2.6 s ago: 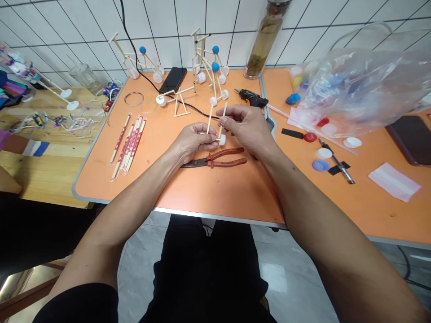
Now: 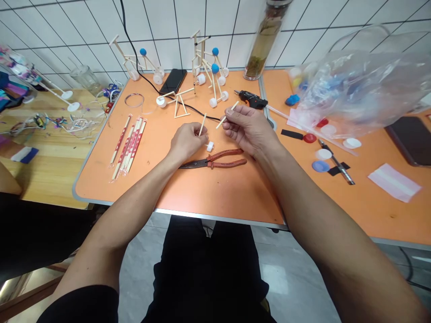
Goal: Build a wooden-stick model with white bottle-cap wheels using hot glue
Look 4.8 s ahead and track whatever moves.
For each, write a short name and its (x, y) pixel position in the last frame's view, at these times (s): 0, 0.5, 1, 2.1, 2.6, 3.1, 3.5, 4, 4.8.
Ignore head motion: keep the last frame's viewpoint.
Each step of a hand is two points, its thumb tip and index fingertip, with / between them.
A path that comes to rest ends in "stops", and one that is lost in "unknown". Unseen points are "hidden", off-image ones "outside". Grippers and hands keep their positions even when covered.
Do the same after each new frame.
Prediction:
left hand: (206, 139)/(206, 135) (212, 128)/(210, 126) (214, 131)/(210, 130) (215, 128)/(213, 129) (213, 126)/(212, 129) (207, 127)/(208, 128) (212, 124)/(209, 128) stops
right hand: (218, 106)/(230, 114) (217, 105)/(229, 116) (215, 105)/(229, 115) (222, 99)/(233, 114) (221, 101)/(232, 114) (216, 104)/(227, 113) (219, 99)/(233, 113) stops

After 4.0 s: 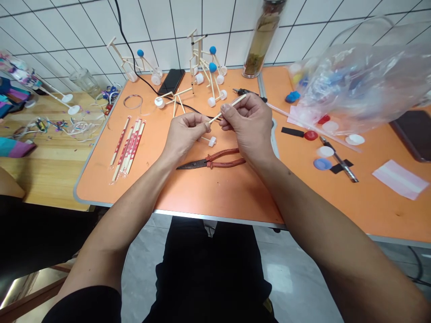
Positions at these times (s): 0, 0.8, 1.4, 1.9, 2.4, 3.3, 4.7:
short wooden stick: (226, 109) (225, 110) (226, 109) (225, 112) (229, 109) (229, 108) (222, 125)
left hand: (212, 125)/(209, 127) (209, 124)/(207, 127) (212, 122)/(208, 127) (197, 121)/(199, 123) (185, 125)/(183, 127) (184, 119)/(184, 115) (195, 138)/(200, 135)
right hand: (217, 99)/(231, 111) (217, 97)/(231, 111) (219, 97)/(232, 109) (218, 99)/(231, 113) (214, 105)/(228, 114) (215, 101)/(229, 112) (224, 133)/(218, 130)

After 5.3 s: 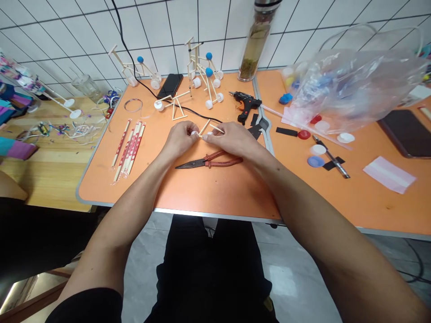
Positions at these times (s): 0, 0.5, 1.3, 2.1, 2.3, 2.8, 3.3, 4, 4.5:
short wooden stick: (218, 130) (217, 132) (218, 125) (224, 112) (227, 110) (226, 108) (220, 115) (213, 126) (213, 126)
T-shaped stick axle with two white cap wheels: (201, 135) (201, 135) (197, 128) (197, 126) (198, 127) (200, 129) (202, 135) (205, 138) (206, 138)
left hand: (196, 136)/(197, 134) (197, 137)/(198, 133) (209, 136)/(201, 126) (207, 131)/(201, 124) (208, 132)/(202, 125) (208, 134)/(205, 127) (208, 138)/(206, 133) (208, 140)/(209, 137) (205, 144)/(209, 136)
right hand: (203, 137)/(216, 142) (207, 138)/(220, 142) (203, 133)/(212, 135) (220, 111)/(219, 110) (221, 112)/(221, 111) (213, 102)/(218, 114) (208, 111)/(216, 120) (201, 124)/(213, 132) (204, 126)/(212, 131)

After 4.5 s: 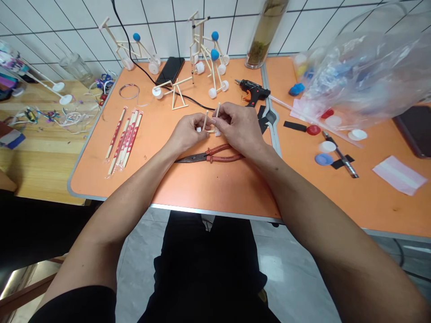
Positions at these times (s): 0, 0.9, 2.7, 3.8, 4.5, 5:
short wooden stick: (217, 117) (218, 117) (214, 118) (229, 103) (212, 114) (185, 104)
left hand: (207, 136)/(211, 128) (201, 139)/(201, 134) (207, 135)/(205, 133) (210, 136)/(210, 125) (203, 102)/(199, 104) (198, 100)/(194, 106)
right hand: (206, 116)/(215, 123) (210, 116)/(215, 123) (207, 116)/(214, 123) (218, 94)/(227, 108) (204, 111)/(210, 124) (245, 97)/(249, 100)

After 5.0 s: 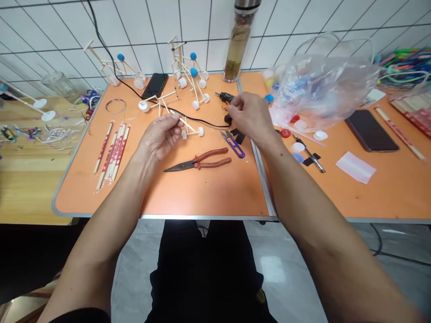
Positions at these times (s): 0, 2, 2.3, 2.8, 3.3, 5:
short wooden stick: (171, 118) (173, 143) (174, 144) stops
triangular stick frame with one white cap wheel: (160, 104) (160, 104) (160, 104) (171, 109) hidden (140, 113)
left hand: (183, 114)/(179, 120) (173, 135)/(166, 137) (160, 118)/(159, 119) (160, 106)/(166, 109) unknown
right hand: (224, 109)/(228, 112) (229, 115)/(241, 111) (227, 115)/(242, 109) (226, 115)/(240, 110) stops

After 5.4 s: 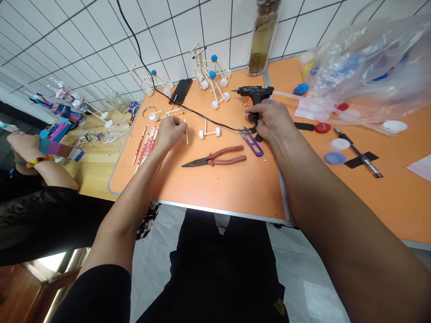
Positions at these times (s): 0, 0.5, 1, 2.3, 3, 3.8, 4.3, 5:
short wooden stick: (186, 133) (185, 125) (186, 132) (194, 113) stops
black hot glue gun: (255, 94) (255, 95) (255, 96) (255, 84) (227, 97) stops
left hand: (186, 126)/(184, 131) (191, 121)/(182, 122) (189, 123)/(182, 118) (191, 114)/(196, 108) (187, 114)/(190, 110) stops
right hand: (244, 112)/(264, 106) (246, 113)/(264, 107) (246, 113)/(262, 108) (249, 84)/(253, 96) (220, 108)/(228, 96) (218, 107)/(227, 100) stops

